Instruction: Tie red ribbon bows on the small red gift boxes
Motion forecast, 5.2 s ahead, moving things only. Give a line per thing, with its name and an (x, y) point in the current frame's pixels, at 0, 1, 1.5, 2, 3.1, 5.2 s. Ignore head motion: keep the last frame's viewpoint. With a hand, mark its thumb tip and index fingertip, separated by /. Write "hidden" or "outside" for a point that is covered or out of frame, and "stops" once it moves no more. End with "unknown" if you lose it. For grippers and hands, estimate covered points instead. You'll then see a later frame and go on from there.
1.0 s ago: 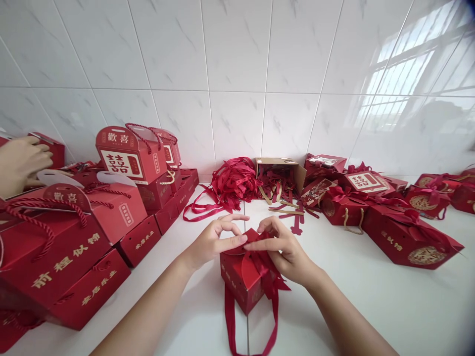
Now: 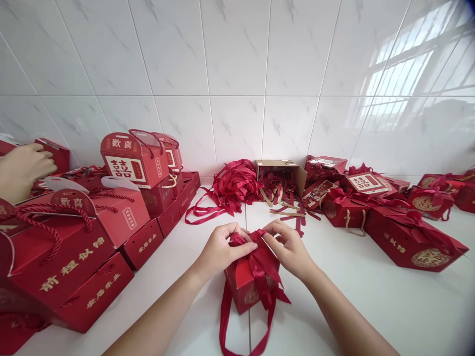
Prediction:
small red gift box with ribbon bow: (252, 274) (255, 272) (255, 273) (258, 270) (262, 262) (372, 161)
left hand: (258, 243)/(248, 244) (255, 239)/(248, 243) (254, 239)/(234, 246) (258, 248)/(232, 247) (256, 237)/(243, 246) (237, 218)/(235, 225)
right hand: (264, 233)/(260, 237) (260, 245)/(262, 238) (264, 235)/(270, 244) (272, 229)/(278, 239) (276, 220)/(280, 230) (313, 178)/(313, 175)

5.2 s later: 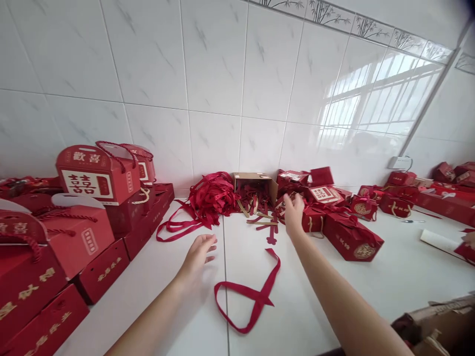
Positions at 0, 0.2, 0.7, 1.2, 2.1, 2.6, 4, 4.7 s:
long red ribbon: (239, 329) (239, 329) (228, 320) (236, 285) (247, 244) (255, 250) (273, 258) (269, 254)
pink double-happiness gift box: hidden (34, 199) (34, 199) (34, 199) (34, 199) hidden (228, 246) (228, 246)
left hand: (217, 233)/(216, 241) (233, 262)/(226, 259) (233, 254)/(225, 259) (224, 245)/(217, 248) (183, 210)/(174, 202) unknown
right hand: (284, 193)/(284, 190) (248, 236)/(249, 235) (225, 270)/(234, 276) (253, 232)/(258, 243) (308, 228)/(312, 235) (302, 229)/(306, 235) (331, 222)/(327, 234) (320, 220)/(318, 231)

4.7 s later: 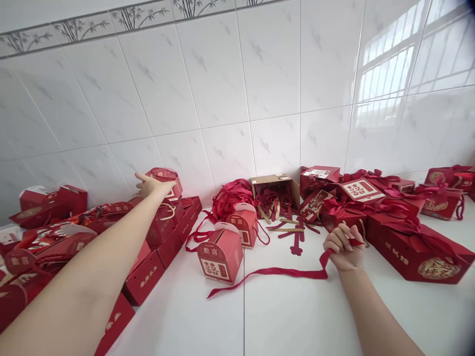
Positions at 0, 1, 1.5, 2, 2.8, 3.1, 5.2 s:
long red ribbon: (281, 271) (278, 272) (286, 262) (287, 263) (287, 262) (290, 265) (290, 266)
pink double-happiness gift box with red cord: (166, 184) (210, 212) (230, 225) stops
dark red gift box with gold cord: (163, 221) (163, 221) (163, 221) (156, 223) (159, 207) (172, 212) hidden
red gift box with red cord and gold lettering: (37, 282) (37, 282) (37, 282) (37, 282) (37, 282) (37, 282) (171, 302)
pink gift box with white-backed flaps: (140, 253) (140, 253) (140, 253) (140, 253) (140, 253) (140, 253) (96, 333)
right hand: (351, 226)/(351, 240) (336, 226)/(339, 240) (333, 228)/(338, 240) (332, 226)/(337, 239) (331, 226)/(336, 238) (334, 227)/(338, 239) (332, 231)/(337, 243)

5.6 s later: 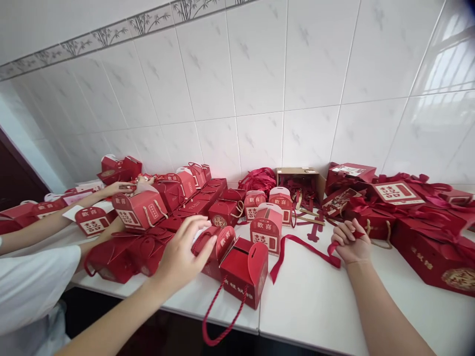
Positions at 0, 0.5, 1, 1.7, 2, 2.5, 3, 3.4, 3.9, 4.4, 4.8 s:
long red ribbon: (306, 244) (311, 253) hidden outside (361, 325) (338, 315) (310, 308) (313, 313) (309, 299) (306, 301) (308, 304)
red gift box with red cord and gold lettering: (243, 270) (250, 260) (252, 258) (249, 256) (248, 257) (248, 264) (254, 266) (264, 268) (277, 270) (282, 273) (282, 275)
left hand: (211, 236)/(211, 227) (236, 285)/(231, 275) (233, 284)/(231, 288) (236, 280)/(228, 291) (233, 278)/(228, 287) (229, 267)/(225, 259) (241, 248)/(254, 245) (263, 246)/(268, 243) (273, 260)/(279, 247) (276, 257)/(284, 254) (276, 253)/(282, 258)
right hand: (353, 220)/(356, 232) (366, 151)/(370, 178) unknown

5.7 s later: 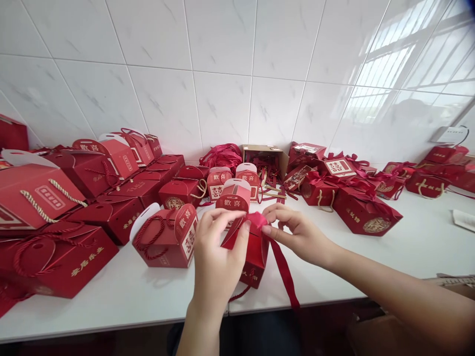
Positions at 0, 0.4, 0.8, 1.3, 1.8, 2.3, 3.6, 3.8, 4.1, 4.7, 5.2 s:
long red ribbon: (282, 265) (284, 263) (301, 266) (303, 272) (306, 275) (306, 277) (305, 274) (305, 273) (254, 229) (296, 275) (293, 269)
red gift box with red cord and gold lettering: (251, 253) (259, 254) (272, 253) (272, 255) (275, 258) (275, 258) (276, 259) (277, 258) (277, 258) (266, 253) (262, 250)
left hand: (244, 226)/(242, 214) (247, 234)/(242, 221) (253, 229)/(251, 215) (255, 231)/(253, 215) (259, 235)/(255, 218) (257, 225)/(256, 225) (260, 227)/(261, 228) (231, 217)/(232, 221) (189, 216)/(174, 212) (247, 228)/(244, 220) (243, 227)/(239, 227)
right hand: (262, 226)/(261, 231) (285, 214)/(286, 228) (269, 225)/(274, 237) (269, 235)/(275, 245) (266, 231)/(272, 245) (264, 230)/(269, 244) (262, 228)/(262, 231) (265, 225)/(264, 225) (270, 216)/(269, 220) (277, 232)/(264, 210) (263, 230)/(269, 231)

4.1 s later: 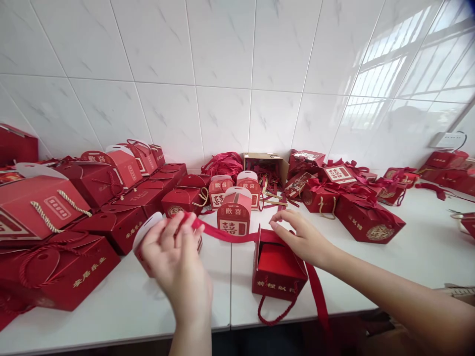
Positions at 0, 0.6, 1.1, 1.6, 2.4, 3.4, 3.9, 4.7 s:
long red ribbon: (256, 237) (299, 284) (296, 279) (296, 262) (277, 241) (282, 229) (284, 229) (284, 236)
red gift box with red cord and gold lettering: (279, 267) (268, 261) (265, 259) (263, 260) (259, 263) stops
left hand: (192, 225)/(178, 221) (249, 236)/(246, 228) (245, 235)/(241, 236) (233, 227)/(228, 245) (205, 224)/(204, 229) (239, 187)/(233, 181) (255, 160)/(249, 157) (255, 143)/(247, 148)
right hand: (272, 224)/(271, 228) (279, 240)/(265, 217) (265, 238)/(271, 239) (268, 233)/(268, 219) (285, 215)/(273, 203) (306, 181)/(300, 184) (309, 158)/(307, 167) (304, 144)/(293, 159)

